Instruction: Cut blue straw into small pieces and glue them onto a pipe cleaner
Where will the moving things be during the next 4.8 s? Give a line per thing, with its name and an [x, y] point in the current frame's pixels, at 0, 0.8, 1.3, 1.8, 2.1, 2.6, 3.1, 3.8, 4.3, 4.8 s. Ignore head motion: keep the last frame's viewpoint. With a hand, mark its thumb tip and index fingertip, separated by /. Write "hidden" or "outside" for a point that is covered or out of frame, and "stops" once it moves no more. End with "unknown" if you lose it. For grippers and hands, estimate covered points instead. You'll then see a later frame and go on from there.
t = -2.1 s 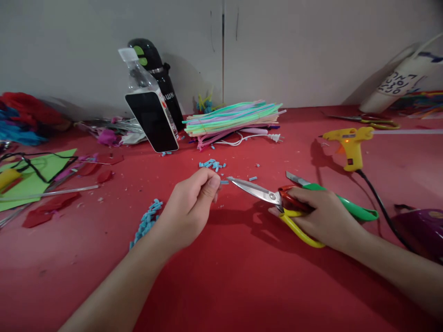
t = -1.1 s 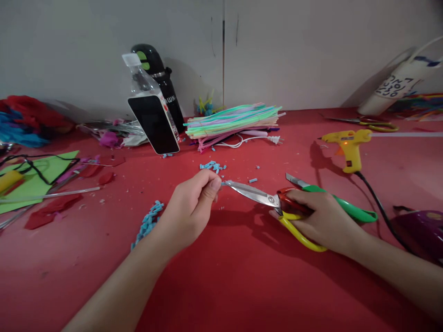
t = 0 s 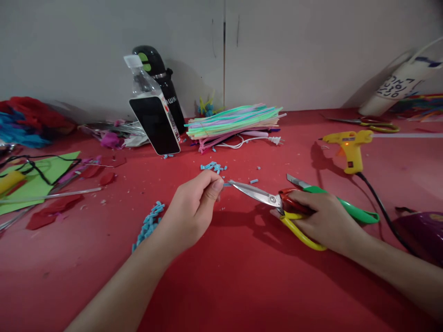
left hand: [220, 183]/[219, 197] [220, 181]/[214, 202] [224, 184]/[221, 202] [221, 182]/[218, 198] [222, 183]/[219, 199] [221, 182]/[219, 198] [222, 183]/[220, 199] [223, 184]/[220, 198] [221, 182]/[213, 204] [224, 182]/[216, 206]

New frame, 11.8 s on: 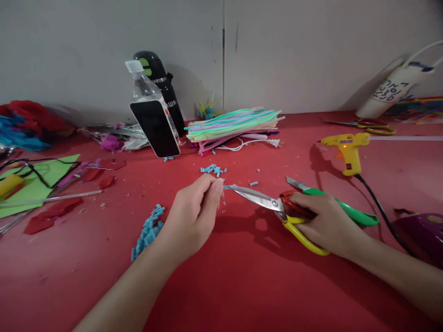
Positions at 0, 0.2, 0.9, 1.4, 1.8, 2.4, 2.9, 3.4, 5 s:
scissors with yellow and red handles: [279, 205] [280, 204] [280, 205] [280, 206] [279, 205] [279, 205] [280, 203] [279, 204] [291, 197]
left hand: [221, 185]/[217, 204] [221, 185]/[216, 205] [221, 186]/[217, 205] [219, 187]/[219, 201] [221, 186]/[219, 201] [220, 186]/[219, 200] [216, 184]/[216, 195] [216, 186]/[218, 194] unknown
right hand: [286, 217]/[299, 220] [287, 216]/[302, 219] [284, 216]/[301, 218] [286, 219]/[302, 219] [285, 217]/[300, 220] [285, 217]/[302, 219] [287, 216]/[303, 217] [285, 217]/[300, 218] [282, 207]/[295, 209]

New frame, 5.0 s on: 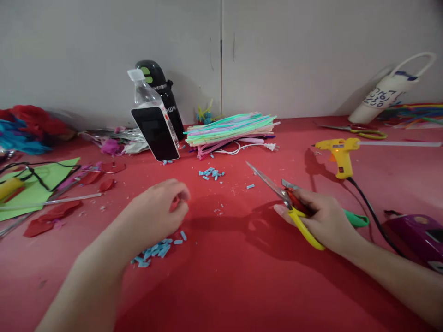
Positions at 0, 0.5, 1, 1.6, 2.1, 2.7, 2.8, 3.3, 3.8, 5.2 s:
scissors with yellow and red handles: [286, 199] [290, 194] [290, 195] [278, 205] [296, 196] [295, 193] [295, 193] [287, 200] [276, 206] [277, 207]
short blue straw piece: [251, 186] [251, 186] [237, 189] [213, 193] [205, 188] [204, 185] [204, 185] [203, 183] [219, 190] [224, 194]
right hand: [278, 209]/[290, 211] [279, 206]/[296, 209] [279, 205]/[297, 208] [277, 217]/[295, 217] [283, 207]/[296, 209] [282, 207]/[294, 207] [282, 207]/[294, 206] [279, 211]/[292, 212] [272, 221]/[291, 217] [273, 220]/[295, 218]

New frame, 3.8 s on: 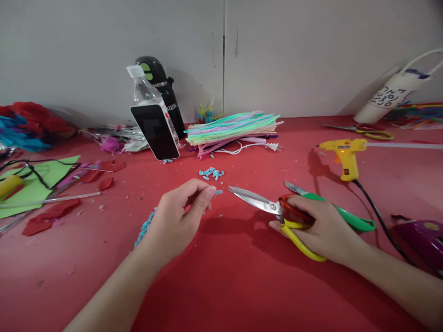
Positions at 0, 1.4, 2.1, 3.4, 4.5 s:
left hand: [211, 191]/[209, 205] [218, 195]/[216, 205] [216, 193]/[211, 208] [215, 192]/[208, 214] [215, 191]/[209, 216]

